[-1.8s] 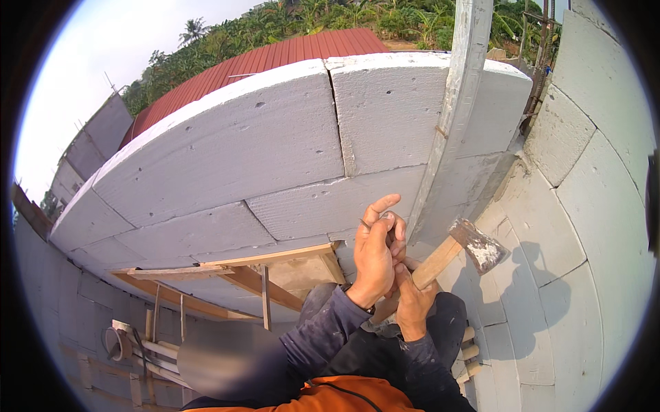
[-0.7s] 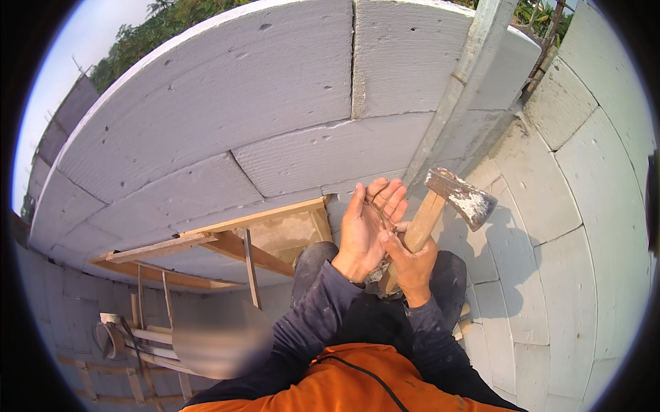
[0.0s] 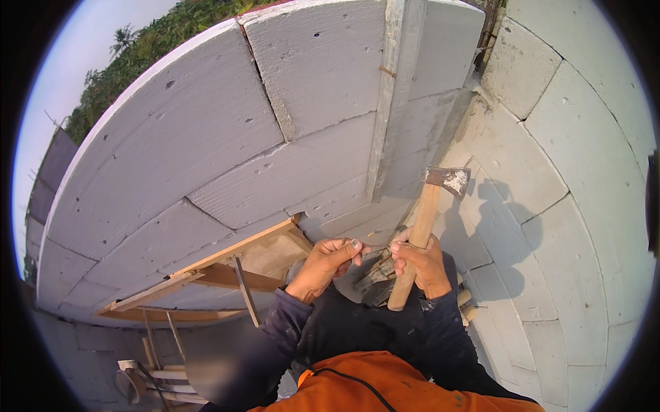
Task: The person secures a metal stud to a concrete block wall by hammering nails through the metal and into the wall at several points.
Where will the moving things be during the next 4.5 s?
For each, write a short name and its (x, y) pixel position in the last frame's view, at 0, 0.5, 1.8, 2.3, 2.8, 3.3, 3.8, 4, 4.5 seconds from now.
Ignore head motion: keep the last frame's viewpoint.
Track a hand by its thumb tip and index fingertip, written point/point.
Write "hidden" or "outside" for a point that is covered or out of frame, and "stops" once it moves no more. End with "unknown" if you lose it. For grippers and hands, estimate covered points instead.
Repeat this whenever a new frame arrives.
hatchet with wooden handle: (429, 211) (412, 196) (396, 199) (407, 218) (408, 214) (388, 208) (408, 216) (389, 207) (396, 196)
small bunch of nails: (375, 250) (389, 253) hidden hidden hidden hidden hidden hidden hidden
single steel nail: hidden hidden (375, 181) (370, 171) (371, 168) (374, 174) (371, 170) (374, 174) (369, 168)
left hand: (354, 240)/(362, 248) (385, 254)/(387, 255) (373, 172)/(372, 183) (372, 169)/(372, 182) stops
right hand: (395, 245)/(397, 245) (394, 223)/(397, 223) (388, 219)/(398, 222) (391, 227)/(400, 221) (389, 221)/(393, 219) (373, 219)/(376, 218) (382, 220)/(385, 216) (372, 217)/(377, 216) (389, 203)/(382, 215)

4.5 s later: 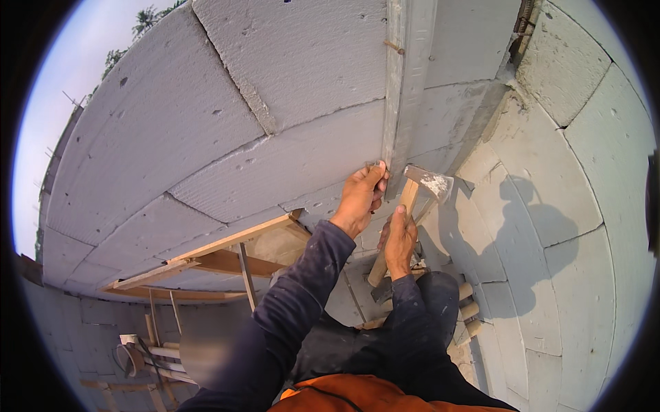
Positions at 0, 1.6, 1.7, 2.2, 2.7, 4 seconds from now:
hatchet with wooden handle: (409, 199) (393, 210) (390, 211) (383, 209) (392, 204) (463, 194)
left hand: (382, 162)/(384, 176) (389, 159)/(398, 160) (393, 159)/(400, 160) (393, 161)/(401, 161) (391, 161)/(398, 159) (414, 178)/(426, 184)
right hand: (400, 206)/(391, 219) (374, 214)/(373, 217) (366, 211)/(370, 212) (365, 209)/(366, 211) (372, 210)/(372, 213) (427, 200)/(424, 196)

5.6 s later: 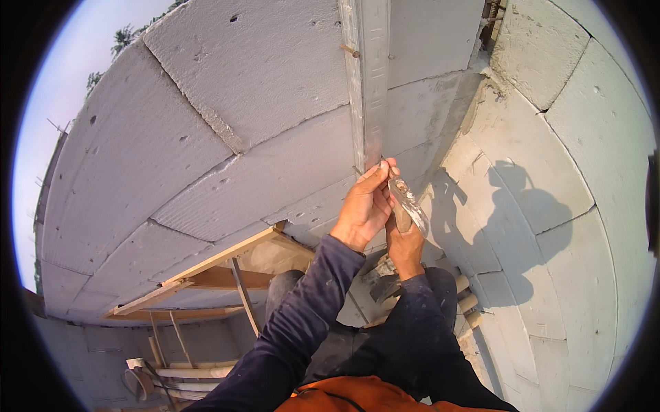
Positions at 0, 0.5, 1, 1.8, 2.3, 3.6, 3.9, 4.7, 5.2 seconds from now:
hatchet with wooden handle: (404, 213) (413, 224) (425, 217) (400, 235) (406, 236) (383, 205) (392, 212) (393, 215) (369, 198)
left hand: (383, 165)/(392, 165) (382, 160)/(393, 159) (377, 162)/(390, 159) (364, 155)/(366, 152) (362, 157)/(360, 150) (360, 164)/(359, 156) (363, 160)/(362, 157) (358, 158)/(360, 153) (368, 148)/(374, 139)
right hand: (391, 215)/(398, 215) (396, 215)/(401, 208) (397, 219)/(403, 214) (366, 220)/(364, 233) (364, 220)/(360, 234) (354, 209)/(353, 224) (360, 210)/(357, 223) (357, 210)/(354, 221) (340, 205)/(340, 220)

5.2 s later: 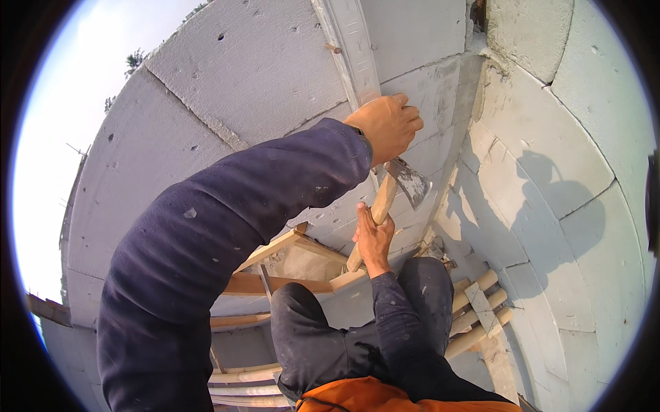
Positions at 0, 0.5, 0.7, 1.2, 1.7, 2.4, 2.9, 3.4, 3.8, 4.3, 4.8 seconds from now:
hatchet with wooden handle: (388, 194) (400, 197) (393, 191) (445, 217) (440, 218) (433, 253) (626, 163) hidden hidden hidden outside
left hand: (379, 143)/(384, 134) (380, 145)/(382, 138) (380, 144)/(380, 136) (389, 72)/(378, 28) outside outside outside outside outside outside outside
right hand: (359, 203)/(361, 218) (367, 202)/(366, 219) (364, 199)/(364, 214) (412, 218)/(411, 232) (411, 227)/(409, 241) (403, 272)/(409, 284) (586, 179)/(597, 188) unknown

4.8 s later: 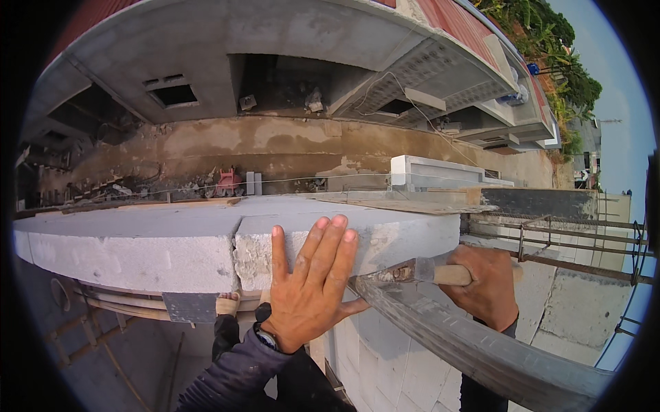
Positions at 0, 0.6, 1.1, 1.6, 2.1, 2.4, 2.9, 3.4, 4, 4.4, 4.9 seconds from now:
hatchet with wooden handle: (438, 274) (493, 301) (444, 261) (514, 257) (433, 333) (384, 360) (290, 375) (296, 373) (305, 382) (298, 384) (306, 380)
left hand: (357, 306)/(350, 232) (352, 301)/(344, 226) (366, 297)/(348, 220) (408, 323)/(423, 281) (394, 294)/(383, 270) (379, 283)/(376, 260) (384, 286)/(398, 232) (395, 292)/(377, 256) (335, 303)/(328, 282) (394, 251)/(389, 238) (381, 231)/(373, 230)
right hand: (439, 271)/(457, 273) (494, 297)/(510, 285) (474, 278)/(484, 260) (506, 287)/(529, 263) (410, 358)/(412, 340) (370, 379)/(376, 365) (281, 387)/(294, 381) (282, 386)/(293, 381) (288, 388)/(293, 388) (290, 388)/(288, 392) (299, 385)/(298, 389)

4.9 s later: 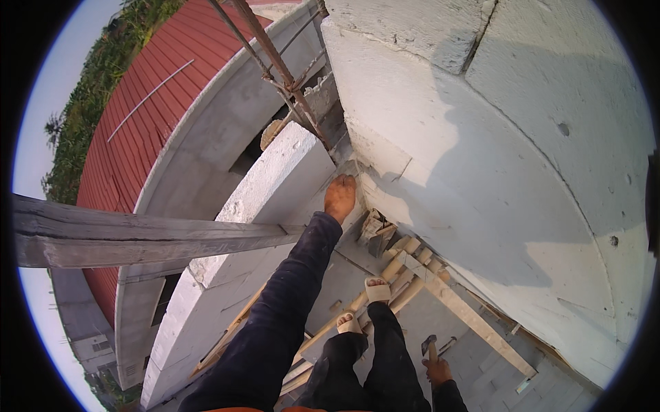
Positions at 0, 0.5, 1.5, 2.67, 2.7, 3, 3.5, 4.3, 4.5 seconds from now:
hatchet with wooden handle: (431, 352) (395, 186) (386, 186) (376, 193) (379, 193) (379, 192) (373, 198) (382, 190) (385, 206)
small bunch of nails: hidden (318, 327) hidden hidden hidden hidden hidden (339, 367) hidden
left hand: (350, 179)/(350, 184) (316, 332)/(315, 332) (302, 362)/(301, 362) (313, 371)/(312, 370) (314, 370)/(313, 369) (310, 370)/(309, 370) (310, 370)/(309, 371) (332, 373)/(334, 370) (344, 374)/(345, 373)
right hand: (423, 361)/(428, 366) (384, 202)/(401, 200) (372, 195)/(385, 196) (377, 210)/(385, 207) (379, 214)/(387, 211) (376, 207)/(384, 203) (353, 202)/(361, 203) (375, 199)/(383, 203) (369, 203)/(377, 203)

